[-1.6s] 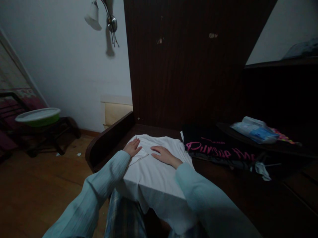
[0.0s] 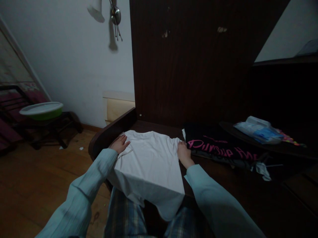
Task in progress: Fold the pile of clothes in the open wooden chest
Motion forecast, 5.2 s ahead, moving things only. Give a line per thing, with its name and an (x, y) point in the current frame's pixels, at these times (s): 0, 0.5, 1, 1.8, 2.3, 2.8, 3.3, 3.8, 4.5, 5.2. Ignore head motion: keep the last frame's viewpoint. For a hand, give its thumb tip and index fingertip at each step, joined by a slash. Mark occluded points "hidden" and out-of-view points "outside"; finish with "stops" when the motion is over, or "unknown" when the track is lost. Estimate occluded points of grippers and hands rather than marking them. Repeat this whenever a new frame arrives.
white T-shirt: (151, 168) (149, 168) (149, 168) (149, 168) (149, 168) (150, 169) (148, 169) (155, 169) stops
left hand: (129, 142)/(127, 138) (130, 142)/(127, 138) (130, 142)/(128, 138) (129, 142)/(127, 138) (127, 139)/(128, 136) (128, 142)/(127, 140) (132, 143)/(128, 138) (143, 140)/(135, 134) unknown
right hand: (182, 147)/(178, 146) (167, 141)/(163, 137) (166, 147)/(165, 144) (158, 155)/(158, 147) (160, 156)/(160, 147) (167, 146)/(166, 144) (158, 147)/(166, 141) (165, 143)/(172, 137) (165, 144)/(164, 140) (173, 157)/(171, 156)

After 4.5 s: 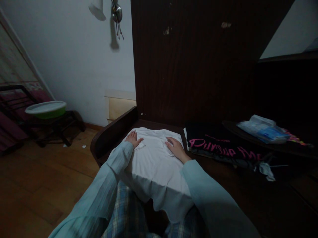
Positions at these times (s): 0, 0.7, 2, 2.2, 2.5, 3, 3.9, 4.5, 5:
right hand: (166, 142)/(165, 138) (174, 155)/(172, 154) (184, 156)/(181, 153) (184, 156)/(181, 154) (187, 155)/(184, 156) (174, 162)/(174, 152) (162, 150)/(162, 143) (157, 145)/(158, 141) (146, 156)/(144, 147)

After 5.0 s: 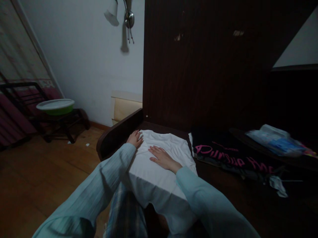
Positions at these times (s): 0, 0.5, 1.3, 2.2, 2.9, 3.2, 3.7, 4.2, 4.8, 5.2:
left hand: (142, 139)/(141, 133) (132, 146)/(129, 143) (152, 158)/(153, 150) (137, 185)/(142, 180) (137, 168)/(135, 172) (131, 176)/(130, 178) (129, 175)/(126, 180) (150, 165)/(152, 161) (148, 145)/(146, 146) (147, 141)/(147, 137)
right hand: (151, 159)/(149, 150) (151, 159)/(149, 150) (154, 153)/(152, 147) (153, 154)/(153, 147) (153, 154)/(153, 146) (153, 153)/(154, 146) (154, 153)/(155, 145) (154, 153)/(155, 144) (154, 158)/(151, 153) (154, 158)/(152, 153)

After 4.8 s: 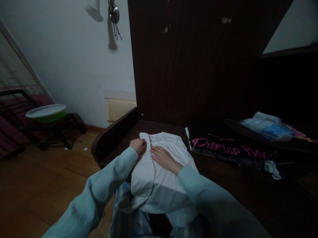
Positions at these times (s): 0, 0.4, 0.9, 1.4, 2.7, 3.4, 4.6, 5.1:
white T-shirt: (161, 175) (162, 175) (162, 175) (163, 175) (164, 174) (160, 174) (155, 172) (155, 172)
left hand: (145, 143)/(143, 145) (144, 140)/(144, 136) (143, 139)/(145, 133) (150, 144)/(154, 141) (159, 156)/(166, 154) (158, 151)/(162, 148) (156, 150)/(159, 142) (159, 151)/(156, 143)
right hand: (152, 157)/(149, 152) (152, 156)/(149, 151) (152, 156)/(149, 151) (153, 156)/(150, 152) (182, 151)/(179, 142) (170, 167)/(169, 159) (165, 169)/(162, 159) (164, 146)/(163, 144)

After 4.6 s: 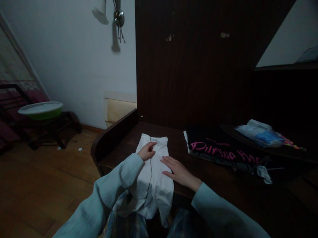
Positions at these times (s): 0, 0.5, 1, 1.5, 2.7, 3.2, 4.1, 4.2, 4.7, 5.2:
white T-shirt: (153, 175) (153, 174) (153, 176) (153, 176) (158, 168) (158, 166) (164, 159) (162, 155) (162, 150) (165, 157)
left hand: (155, 152)/(158, 144) (157, 153)/(155, 145) (151, 149)/(149, 148) (151, 146)/(151, 147) (159, 151)/(160, 145) (160, 155)/(161, 147) (154, 153)/(153, 146) (153, 149)/(153, 143) (148, 150)/(150, 146) (143, 189)/(148, 172)
right hand: (164, 171)/(161, 161) (163, 149)/(162, 147) (159, 153)/(156, 152) (160, 153)/(157, 152) (160, 144)/(164, 138) (163, 142)/(162, 137) (166, 146)/(167, 140) (167, 144)/(167, 138) (176, 161)/(172, 157) (187, 184)/(182, 179)

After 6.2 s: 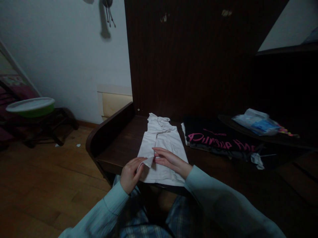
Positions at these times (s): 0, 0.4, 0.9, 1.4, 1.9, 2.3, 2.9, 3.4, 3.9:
left hand: (143, 165)/(148, 161) (144, 173)/(148, 161) (141, 181)/(150, 172) (156, 183)/(166, 175) (168, 189)/(171, 176) (172, 176)/(176, 174) (174, 174)/(176, 174) (166, 178)/(170, 179) (165, 183)/(170, 172)
right hand: (155, 152)/(152, 149) (159, 151)/(158, 148) (162, 163)/(160, 156) (158, 140)/(156, 140) (169, 136)/(168, 136) (172, 143)/(171, 140) (171, 142)/(169, 139) (165, 139)/(164, 138) (169, 141)/(166, 140)

